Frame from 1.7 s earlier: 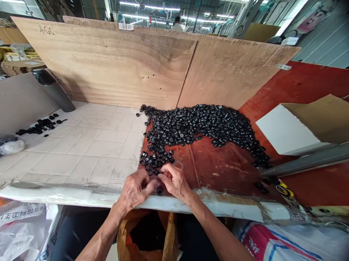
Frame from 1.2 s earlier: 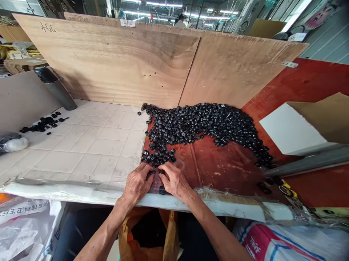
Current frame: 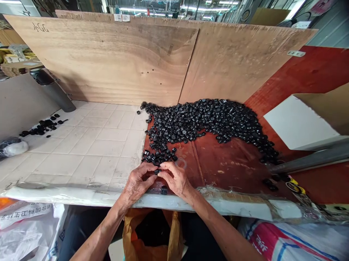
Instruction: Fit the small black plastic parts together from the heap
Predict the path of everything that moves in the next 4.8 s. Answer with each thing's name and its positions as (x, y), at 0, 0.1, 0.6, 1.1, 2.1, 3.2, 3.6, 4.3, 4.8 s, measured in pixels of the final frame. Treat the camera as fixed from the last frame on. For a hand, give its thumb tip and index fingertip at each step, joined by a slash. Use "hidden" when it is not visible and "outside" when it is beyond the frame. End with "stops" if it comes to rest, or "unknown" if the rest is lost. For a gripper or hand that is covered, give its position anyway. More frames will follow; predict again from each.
right hand: (160, 172)/(159, 169) (160, 173)/(158, 171) (161, 172)/(158, 168) (161, 171)/(160, 177) (162, 173)/(162, 178) (156, 175)/(157, 171) (160, 173)/(161, 176) stops

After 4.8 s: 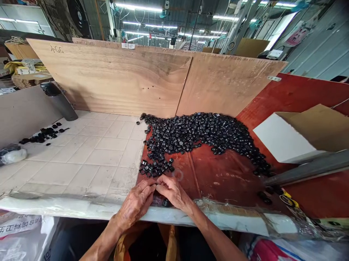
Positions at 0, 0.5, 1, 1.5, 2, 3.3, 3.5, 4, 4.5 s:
left hand: (151, 192)/(159, 188) (154, 187)/(154, 182) (151, 179)/(155, 177) (152, 178)/(153, 177) (152, 180)/(153, 176) (155, 185)/(158, 181) (155, 185)/(158, 181) (153, 184)/(155, 179) (154, 184)/(155, 179)
right hand: (156, 186)/(159, 189) (170, 176)/(172, 177) (165, 180)/(165, 179) (161, 182)/(164, 182) (161, 184)/(161, 180) (160, 180)/(159, 184) (162, 179)/(160, 180) (160, 182)/(163, 190) (160, 182)/(161, 186)

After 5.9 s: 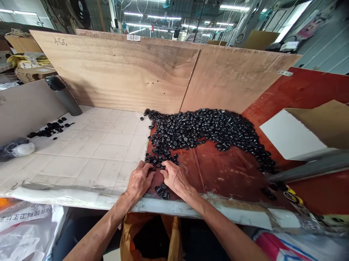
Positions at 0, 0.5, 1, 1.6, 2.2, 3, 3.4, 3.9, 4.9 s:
black plastic part: hidden (161, 161) (165, 164) (170, 165) (170, 162) stops

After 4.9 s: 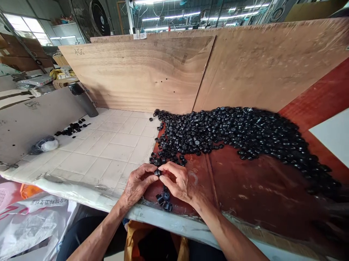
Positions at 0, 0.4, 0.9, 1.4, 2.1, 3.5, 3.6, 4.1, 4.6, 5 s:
black plastic part: (158, 173) (159, 171) (158, 175) (159, 179) (154, 196) stops
right hand: (162, 173)/(161, 175) (163, 173)/(161, 174) (162, 172)/(162, 176) (165, 177)/(165, 177) (172, 178)/(169, 181) (164, 173)/(160, 172) (164, 173)/(159, 173) (162, 168)/(162, 174) (164, 174)/(161, 173) (161, 172)/(161, 171)

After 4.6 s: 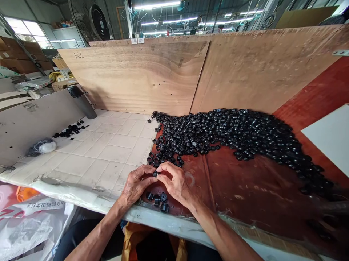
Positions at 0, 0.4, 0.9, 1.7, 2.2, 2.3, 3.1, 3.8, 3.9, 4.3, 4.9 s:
black plastic part: (155, 174) (154, 172) (154, 172) (154, 172) (155, 172) (154, 171) (169, 197) stops
left hand: (156, 178)/(154, 174) (155, 177)/(153, 172) (155, 177)/(152, 173) (154, 176)/(152, 171) (155, 177)/(152, 173) (155, 177)/(152, 172) (155, 173)/(153, 173) (160, 176)/(161, 166) (162, 179)/(161, 167) (162, 174)/(167, 169) (162, 169)/(161, 167)
right hand: (161, 175)/(158, 174) (158, 173)/(158, 172) (159, 173)/(157, 175) (159, 173)/(160, 176) (159, 173)/(159, 175) (160, 173)/(159, 174) (176, 168)/(178, 170) (176, 168)/(176, 165) (173, 173)/(173, 171) (170, 174)/(171, 174) (168, 178)/(165, 170)

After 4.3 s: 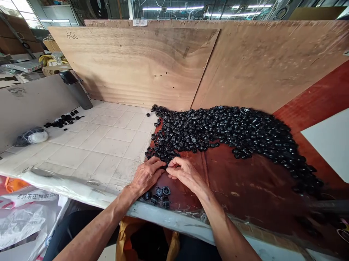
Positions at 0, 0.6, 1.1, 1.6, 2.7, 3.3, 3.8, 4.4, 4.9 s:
left hand: (160, 169)/(165, 164) (160, 164)/(159, 163) (151, 171)/(157, 162) (156, 171)/(159, 165) (160, 169)/(158, 164) (161, 170)/(160, 166) (159, 168)/(157, 164) (158, 167)/(156, 164) (161, 175)/(161, 171)
right hand: (168, 170)/(169, 169) (166, 174)/(163, 166) (167, 181)/(163, 181) (166, 169)/(162, 165) (164, 166)/(163, 166) (163, 164)/(162, 162) (164, 163)/(164, 170) (163, 167)/(163, 168) (165, 167)/(166, 171)

